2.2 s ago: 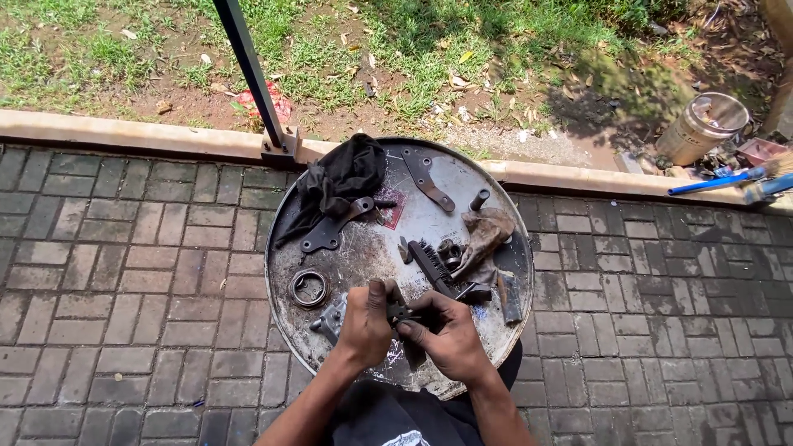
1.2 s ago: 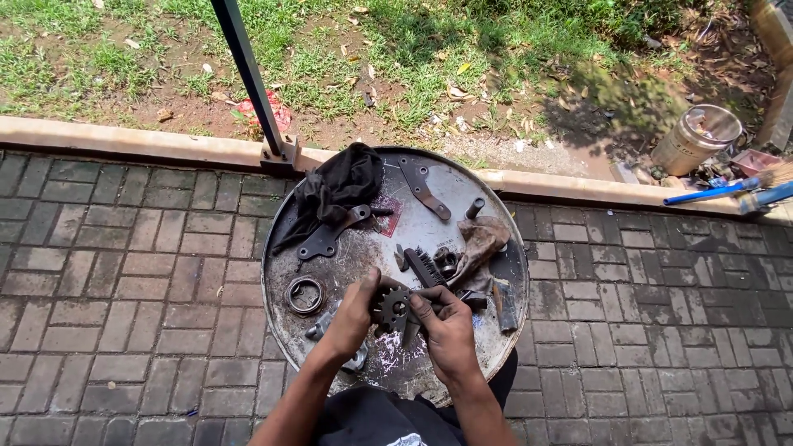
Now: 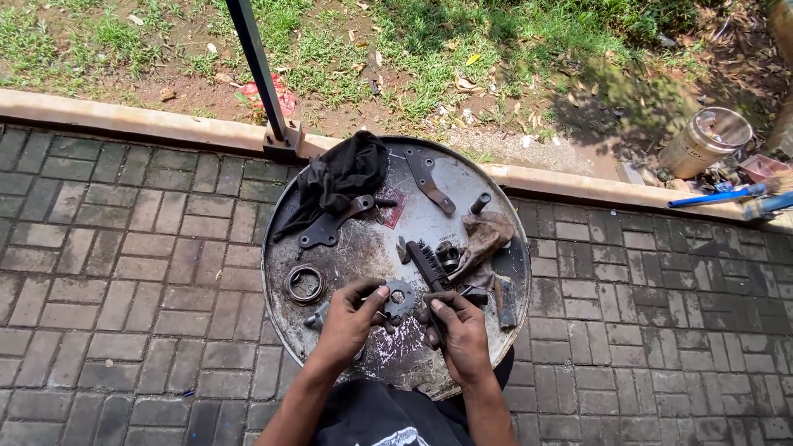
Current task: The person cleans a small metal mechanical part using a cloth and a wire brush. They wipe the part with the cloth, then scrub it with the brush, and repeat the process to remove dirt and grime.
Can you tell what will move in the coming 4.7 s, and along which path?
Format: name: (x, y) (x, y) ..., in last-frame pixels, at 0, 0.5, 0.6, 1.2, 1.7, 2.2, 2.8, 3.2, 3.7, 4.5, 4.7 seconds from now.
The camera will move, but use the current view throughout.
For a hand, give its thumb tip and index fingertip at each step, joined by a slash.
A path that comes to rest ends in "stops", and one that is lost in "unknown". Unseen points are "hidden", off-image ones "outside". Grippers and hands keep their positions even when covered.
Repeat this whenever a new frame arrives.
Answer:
small dark metal sprocket: (396, 297) (399, 317) (399, 318) (390, 315) (394, 316) (400, 308) (405, 306) (408, 301) (408, 308) (421, 308) (422, 305)
small dark strip of sandpaper: (432, 322) (421, 314) (420, 315) (404, 325) (405, 336) (406, 340) (406, 339) (408, 330) (407, 343) (414, 335) (413, 333)
left hand: (386, 292)/(390, 282) (391, 298)/(400, 306) (393, 298)/(402, 305) (387, 291)/(389, 310) (395, 291)/(386, 315) (405, 277)/(394, 310) (417, 279)/(394, 307) (417, 276)/(397, 302) (414, 274)/(400, 303) (425, 286)/(415, 313) (429, 286)/(409, 312)
right hand: (434, 303)/(427, 301) (405, 329)/(403, 296) (404, 329)/(400, 304) (392, 326)/(398, 318) (399, 307)/(401, 320) (402, 322)/(412, 315) (402, 322)/(418, 318) (414, 302)/(416, 314) (404, 326)/(417, 310) (422, 311)/(424, 322) (418, 308)/(430, 325)

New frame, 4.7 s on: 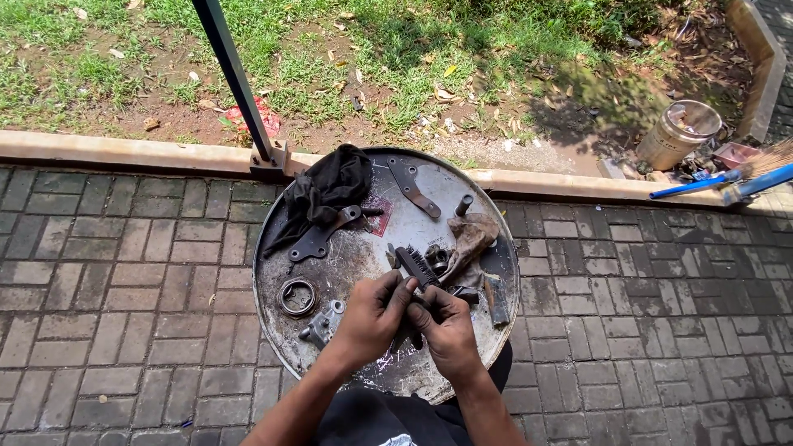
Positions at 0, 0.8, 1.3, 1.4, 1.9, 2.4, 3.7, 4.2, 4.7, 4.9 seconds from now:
small dark metal sprocket: (411, 302) (398, 305) (406, 286) (415, 294) (413, 292) (413, 294) (375, 330) (414, 314) (423, 292) (415, 265)
small dark strip of sandpaper: (405, 331) (393, 334) (403, 313) (418, 313) (404, 319) (426, 314) (404, 334) (437, 297) (447, 279) (442, 268)
left hand: (416, 282)/(399, 310) (397, 284)/(384, 310) (392, 277)/(403, 283) (398, 289)/(410, 295) (393, 288)/(404, 290) (395, 290)/(406, 296) (353, 306)/(379, 328) (394, 290)/(416, 319) (406, 270)/(432, 292) (400, 245)/(424, 273)
right hand: (408, 306)/(421, 322) (396, 319)/(390, 312) (408, 284)/(408, 287) (435, 271)/(415, 287) (403, 297)/(411, 298) (440, 269)/(420, 291) (392, 338)/(398, 332) (414, 296)/(418, 299) (425, 281)/(424, 282) (419, 269)/(420, 268)

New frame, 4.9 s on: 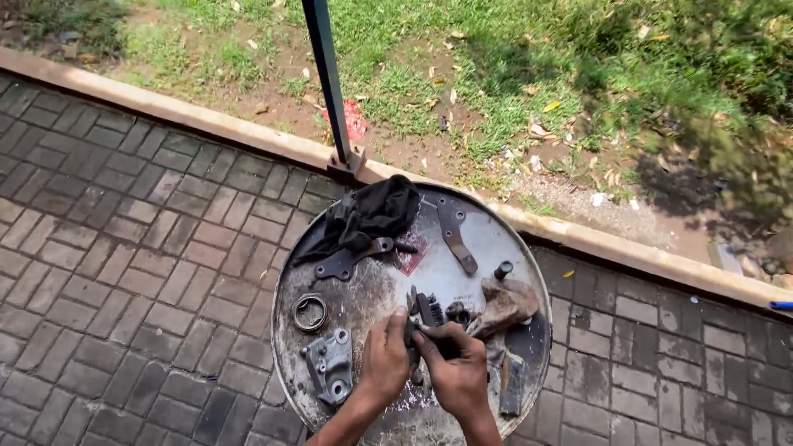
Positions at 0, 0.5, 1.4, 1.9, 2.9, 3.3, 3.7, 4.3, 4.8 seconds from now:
small dark metal sprocket: (411, 332) (416, 323) (420, 340) (419, 342) (418, 342) (411, 331) (413, 331) (390, 322) (398, 341)
small dark strip of sandpaper: (440, 344) (448, 337) (453, 355) (453, 353) (447, 328) (460, 306) (448, 327) (458, 338) (429, 384)
left hand: (401, 307)/(419, 343) (406, 296)/(423, 332) (415, 308)/(423, 344) (407, 308)/(421, 342) (405, 312)/(417, 344) (392, 300)/(413, 313) (392, 302)/(409, 311) (370, 292)/(387, 304) (378, 310)/(397, 320)
right hand: (415, 337)/(418, 336) (423, 329)/(426, 332) (428, 346)/(429, 339) (428, 340)/(435, 336) (429, 320)/(437, 320) (459, 311)/(465, 306) (425, 325)/(434, 319) (462, 350)/(465, 338) (415, 373)/(414, 368)

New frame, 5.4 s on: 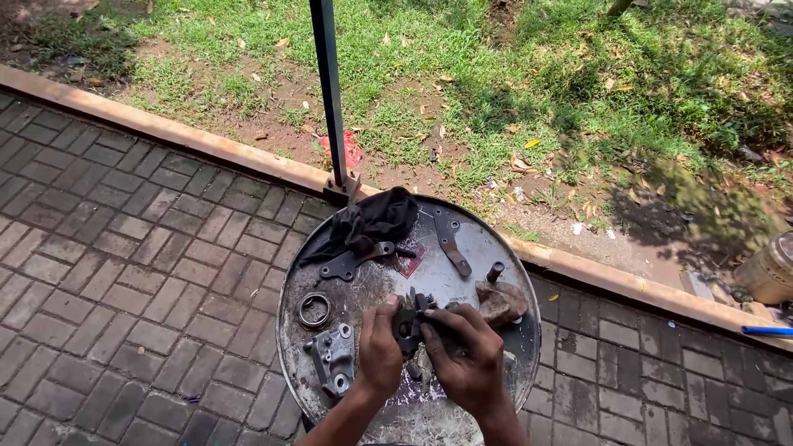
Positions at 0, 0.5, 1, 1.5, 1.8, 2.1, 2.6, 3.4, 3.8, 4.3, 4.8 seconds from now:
small dark metal sprocket: (406, 328) (401, 345) (412, 382) (423, 394) (425, 395) (430, 393) (436, 389) (440, 373) (445, 368) (447, 343) (460, 354)
small dark strip of sandpaper: (441, 334) (433, 356) (457, 399) (465, 409) (465, 418) (472, 404) (476, 388) (469, 384) (481, 365) (483, 352) (484, 348)
left hand: (390, 298)/(406, 320) (384, 315)/(395, 338) (391, 351)/(409, 371) (406, 361)/(426, 374) (410, 359)/(424, 390) (413, 359)/(425, 388) (419, 354)/(440, 380) (421, 340)/(437, 367) (428, 337)/(448, 363) (424, 322)/(444, 345) (450, 337)/(463, 353)
right hand: (425, 328)/(428, 313) (421, 352)/(419, 331) (442, 396)/(443, 380) (447, 403)/(449, 393) (444, 414)/(445, 403) (453, 399)/(455, 389) (457, 382)/(460, 373) (452, 380)/(453, 373) (463, 356)/(464, 349) (467, 348)/(466, 345) (470, 343)/(469, 341)

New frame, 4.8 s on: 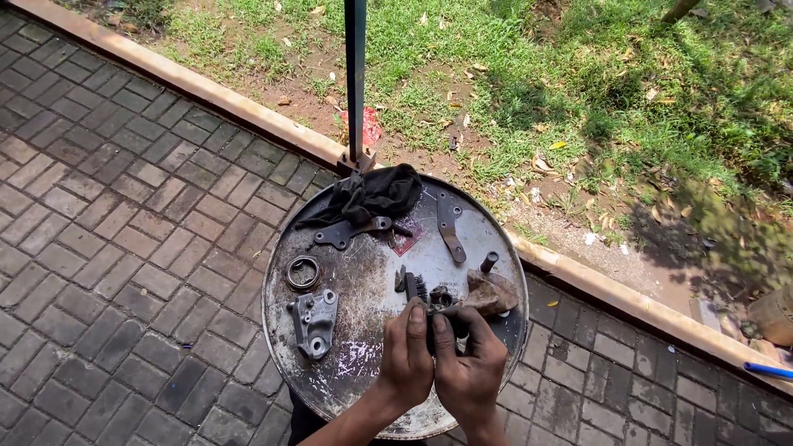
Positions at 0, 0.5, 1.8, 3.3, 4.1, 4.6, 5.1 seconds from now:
small dark metal sprocket: (430, 330) (430, 331) (425, 329) (391, 325) (315, 286) (302, 305) (312, 298)
dirty brown cloth: (491, 294) (491, 294) (491, 294) (491, 294) (471, 302) (298, 289) (355, 302)
small dark strip of sandpaper: (454, 326) (458, 326) (449, 324) hidden (351, 370) stops
left hand: (422, 311)/(435, 330) (416, 315)/(415, 295) (416, 307)/(435, 314) (358, 336)/(393, 314) (299, 294)/(312, 278) (307, 335)/(328, 310) (315, 328)/(326, 283)
right hand: (440, 319)/(439, 318) (442, 312)/(443, 308) (437, 320)/(440, 312) (397, 375)/(390, 388) (479, 300)/(484, 298) (314, 287)/(322, 302) (378, 324)/(383, 311)

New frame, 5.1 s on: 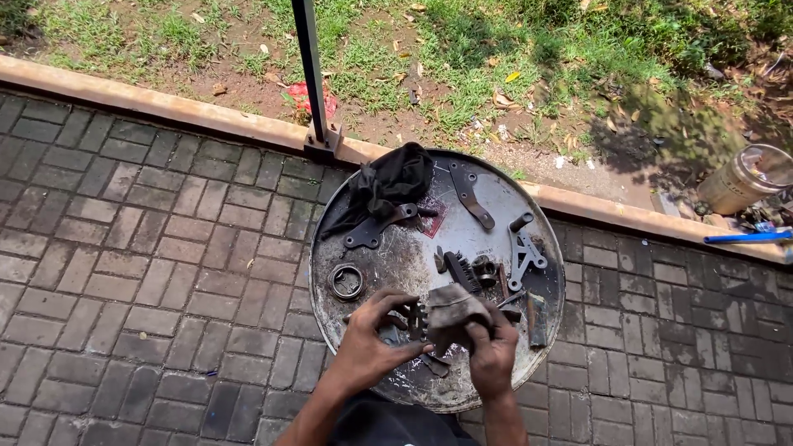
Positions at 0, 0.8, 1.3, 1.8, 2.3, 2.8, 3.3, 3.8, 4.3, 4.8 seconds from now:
small dark metal sprocket: (413, 321) (438, 349) (406, 328) (382, 312) (395, 305) (411, 304) (420, 307) (422, 305) (428, 302) (430, 302)
dirty brown cloth: (455, 312) (455, 346) (472, 366) (453, 330) (449, 285) stops
small dark strip of sandpaper: (435, 364) (435, 364) (435, 364) (435, 364) (434, 354) (436, 347) (443, 323) (441, 322) (444, 322) (448, 318)
left hand: (431, 351)/(418, 301) (441, 370)/(447, 325) (436, 351)/(456, 333) (393, 333)/(394, 296) (406, 323)/(400, 285) (424, 314)/(415, 283) (415, 308)/(426, 278) (414, 300)/(426, 275) (418, 297)/(431, 274) (430, 299)/(434, 275)
right hand: (468, 322)/(465, 307) (448, 356)/(437, 364) (483, 350)/(454, 336) (466, 355)/(462, 330) (428, 365)/(425, 346) (431, 353)/(424, 343) (424, 315)/(427, 302) (424, 309)/(424, 302) (431, 315)/(429, 297) (433, 307)/(430, 300)

